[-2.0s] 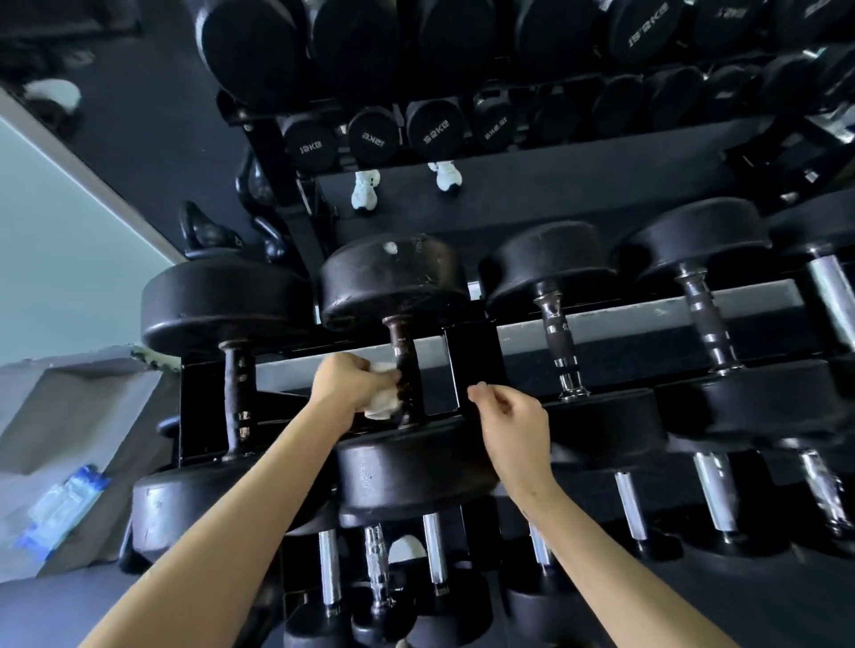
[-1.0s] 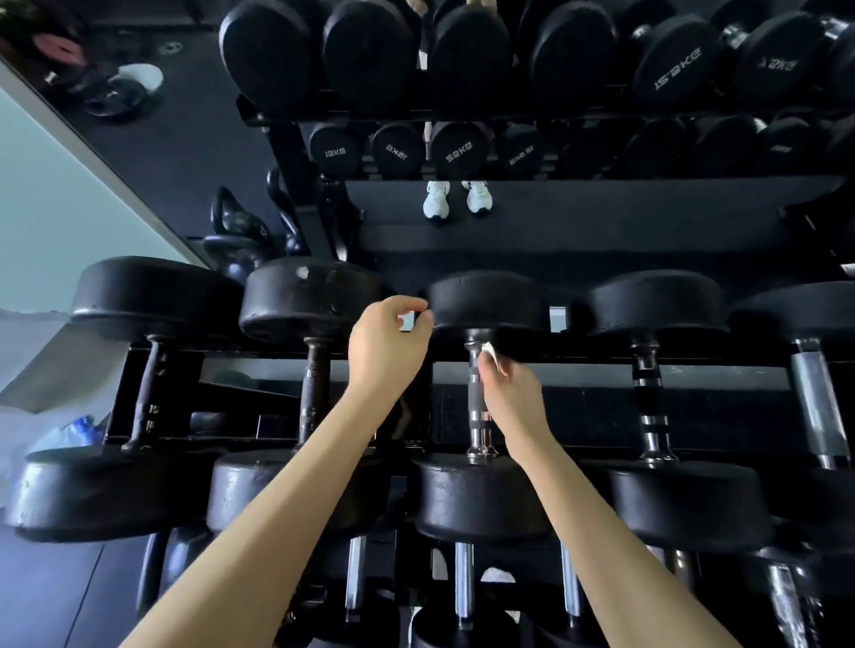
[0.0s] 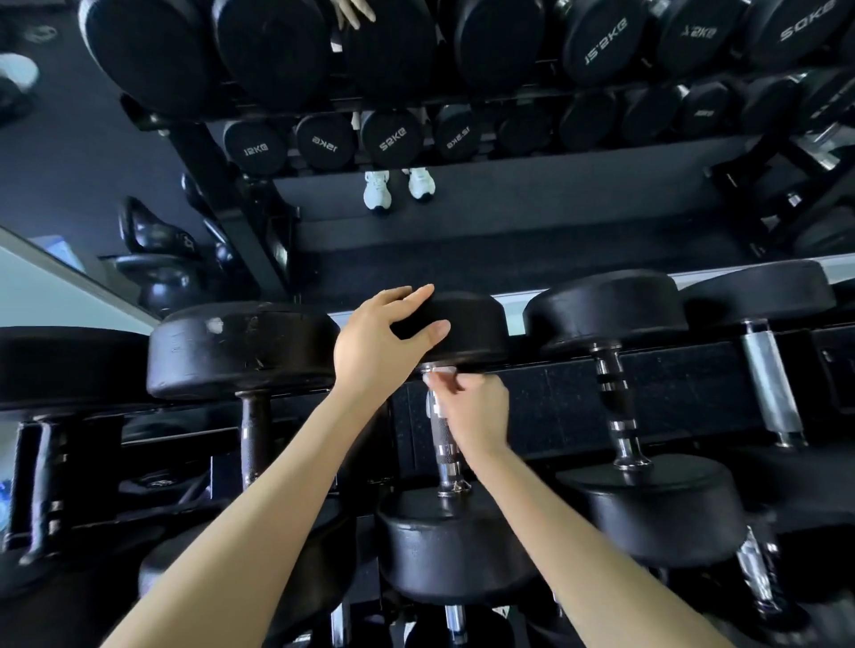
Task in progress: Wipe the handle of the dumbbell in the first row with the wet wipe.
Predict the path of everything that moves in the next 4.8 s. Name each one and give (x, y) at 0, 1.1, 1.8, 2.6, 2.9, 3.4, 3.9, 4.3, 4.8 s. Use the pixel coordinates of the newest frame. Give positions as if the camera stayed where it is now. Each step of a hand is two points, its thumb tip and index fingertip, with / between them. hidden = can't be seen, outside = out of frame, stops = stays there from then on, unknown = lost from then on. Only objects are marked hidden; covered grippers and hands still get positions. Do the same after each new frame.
white wet wipe: (436, 387) (441, 451) (448, 439) (455, 451) (452, 465) (445, 462) (451, 460) (441, 411) (451, 455)
left hand: (443, 314)/(430, 275) (445, 315)/(432, 279) (445, 315)/(430, 277) (444, 314)/(429, 277) (443, 314)/(428, 277) (446, 313)/(429, 276) (444, 312)/(428, 275) (378, 343)/(384, 333) (450, 433)/(447, 457)
right hand: (429, 374)/(439, 397) (442, 421)/(455, 455) (432, 431)/(463, 446) (439, 468)/(467, 469) (454, 444)/(466, 456) (445, 489)/(454, 479) (421, 475)/(454, 456) (418, 411)/(455, 411) (471, 456)/(454, 459)

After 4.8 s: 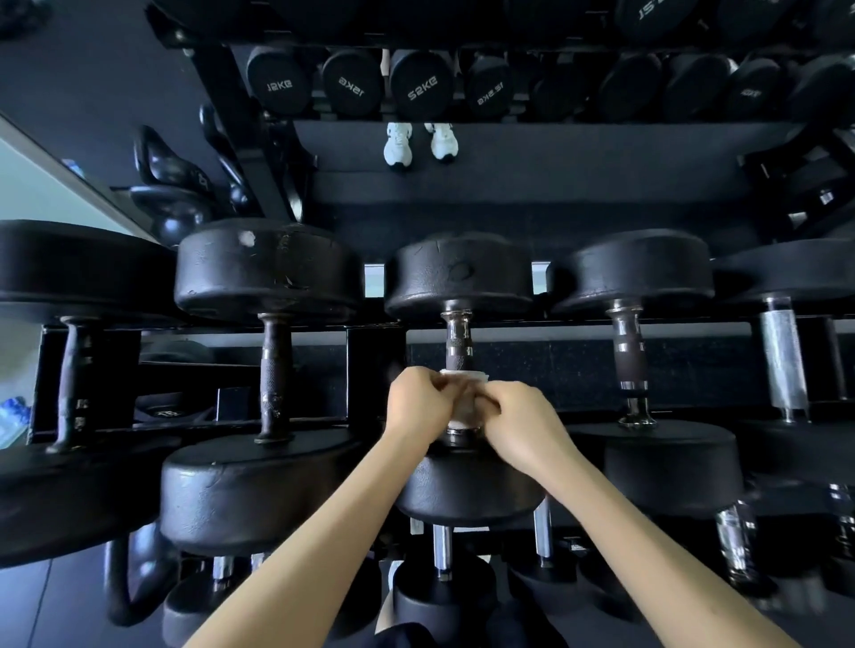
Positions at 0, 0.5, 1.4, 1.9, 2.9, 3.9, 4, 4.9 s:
white wet wipe: (464, 397) (460, 373) (460, 337) (456, 367) (460, 396) (455, 336) (451, 336) (555, 371)
left hand: (464, 377)/(458, 399) (462, 353)/(463, 360) (456, 309)/(456, 327) (464, 347)/(450, 383) (479, 412)/(448, 407) (466, 312)/(456, 338) (463, 318)/(461, 336) (569, 373)/(570, 372)
right hand: (484, 398)/(466, 400) (511, 388)/(494, 403) (502, 398)/(491, 419) (503, 396)/(492, 417) (507, 407)/(492, 434) (518, 404)/(512, 393) (519, 405)/(514, 393) (607, 379)/(597, 387)

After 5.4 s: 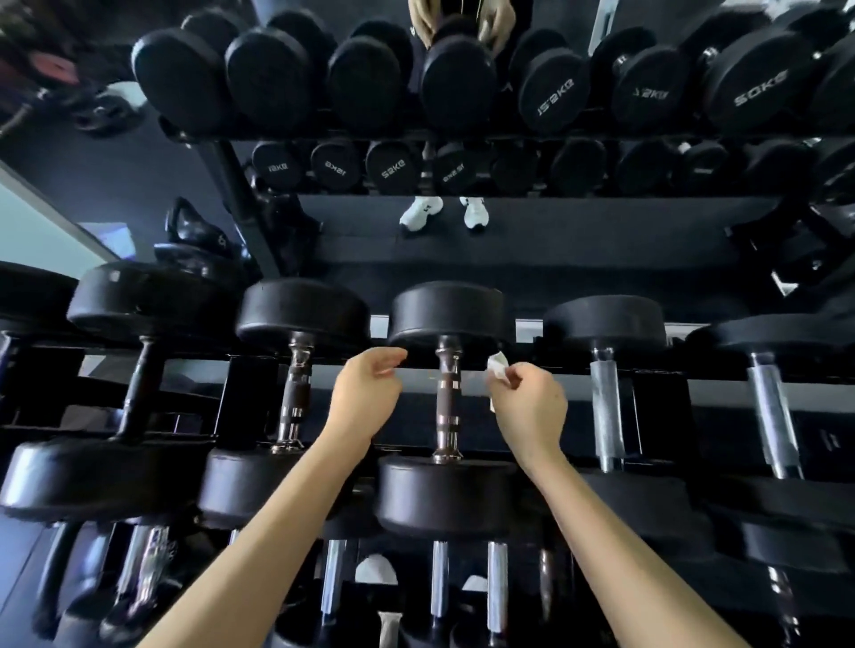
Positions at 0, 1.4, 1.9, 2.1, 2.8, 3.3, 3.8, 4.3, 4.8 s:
white wet wipe: (498, 370) (450, 372) (445, 367) (445, 368) (451, 386) (450, 434) (452, 412) (445, 397) (448, 392)
left hand: (387, 380)/(406, 350) (448, 295)/(435, 267) stops
right hand: (497, 367)/(504, 398) (449, 356)/(448, 359) (439, 350)/(456, 374) (433, 349)/(446, 359) (439, 375)/(456, 401) (435, 439)/(452, 439) (438, 408)/(436, 413) (430, 389)/(448, 399) (430, 387)/(442, 390)

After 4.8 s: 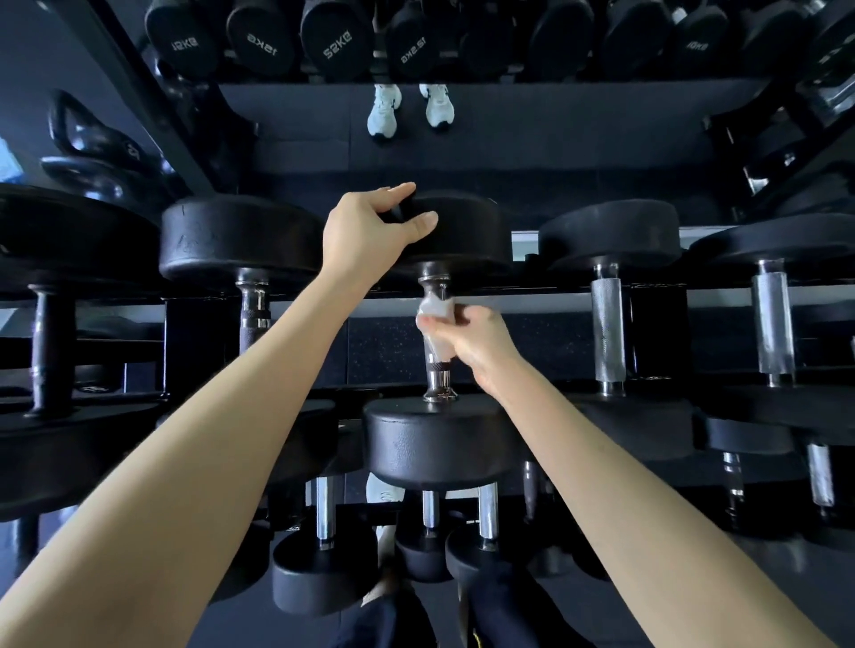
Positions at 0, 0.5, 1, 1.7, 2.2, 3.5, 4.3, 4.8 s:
white wet wipe: (436, 327) (429, 331) (441, 320) (438, 307) (436, 301) (437, 360) (423, 296) (437, 308)
left hand: (434, 211)/(410, 178) (382, 291)/(396, 278) (435, 309)/(438, 327) (441, 293)/(424, 327) (432, 275)/(437, 300) (447, 355)/(439, 365) (441, 276)/(430, 303) (458, 316)/(433, 333)
right hand: (415, 324)/(427, 325) (413, 304)/(423, 321) (471, 327)/(453, 368) (488, 366)/(472, 388) (493, 385)/(466, 379) (494, 385)/(490, 361) (497, 389)/(488, 363) (490, 385)/(483, 365)

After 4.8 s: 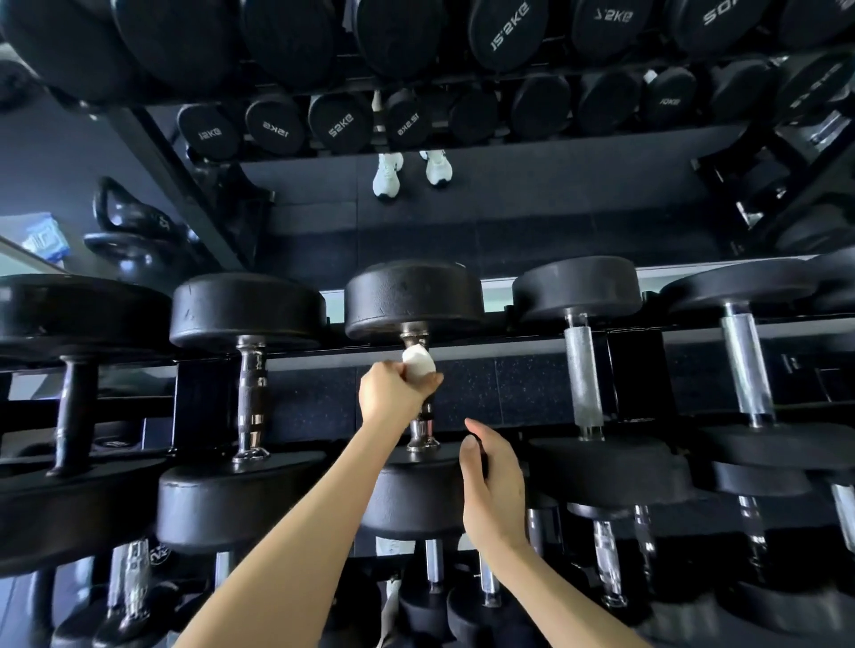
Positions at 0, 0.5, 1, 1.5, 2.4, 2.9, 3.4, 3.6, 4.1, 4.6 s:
white wet wipe: (418, 362) (385, 398) (474, 446) (683, 400) (575, 349) (570, 327) (587, 366) (591, 394) (592, 398) (586, 376)
left hand: (438, 369)/(415, 386) (401, 397)/(381, 412) (481, 478)/(496, 461) (544, 363)/(537, 341) (603, 275)/(555, 244) (598, 273)/(556, 245) stops
right hand: (466, 435)/(462, 415) (461, 434)/(468, 412) (470, 431)/(466, 444) (683, 373)/(699, 408) (572, 348)/(575, 358) (572, 319)/(570, 333) (576, 383)/(577, 383) (581, 408)/(583, 416) (577, 383)/(582, 403) (564, 373)/(571, 375)

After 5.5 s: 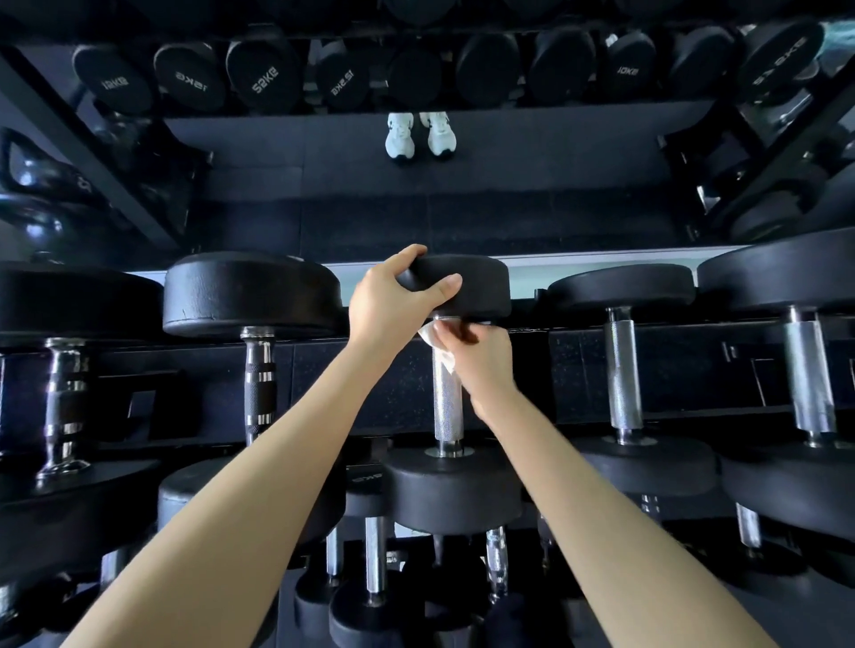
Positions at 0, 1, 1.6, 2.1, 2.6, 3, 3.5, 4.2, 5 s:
white wet wipe: (438, 342) (456, 427) (452, 408) (460, 387) (449, 385) (451, 369) (450, 363) (450, 357) (442, 337)
left hand: (454, 273)/(424, 244) (455, 273)/(423, 242) (455, 272)/(422, 241) (394, 354)/(402, 358) (449, 372)/(444, 374) (441, 349)/(433, 357) (448, 355)/(443, 370) (454, 358)/(440, 383) (468, 334)/(450, 361)
right hand: (434, 323)/(443, 348) (449, 422)/(421, 401) (431, 397)/(443, 385) (455, 357)/(469, 366) (476, 367)/(445, 382) (489, 434)/(458, 434) (489, 439)/(467, 423) stops

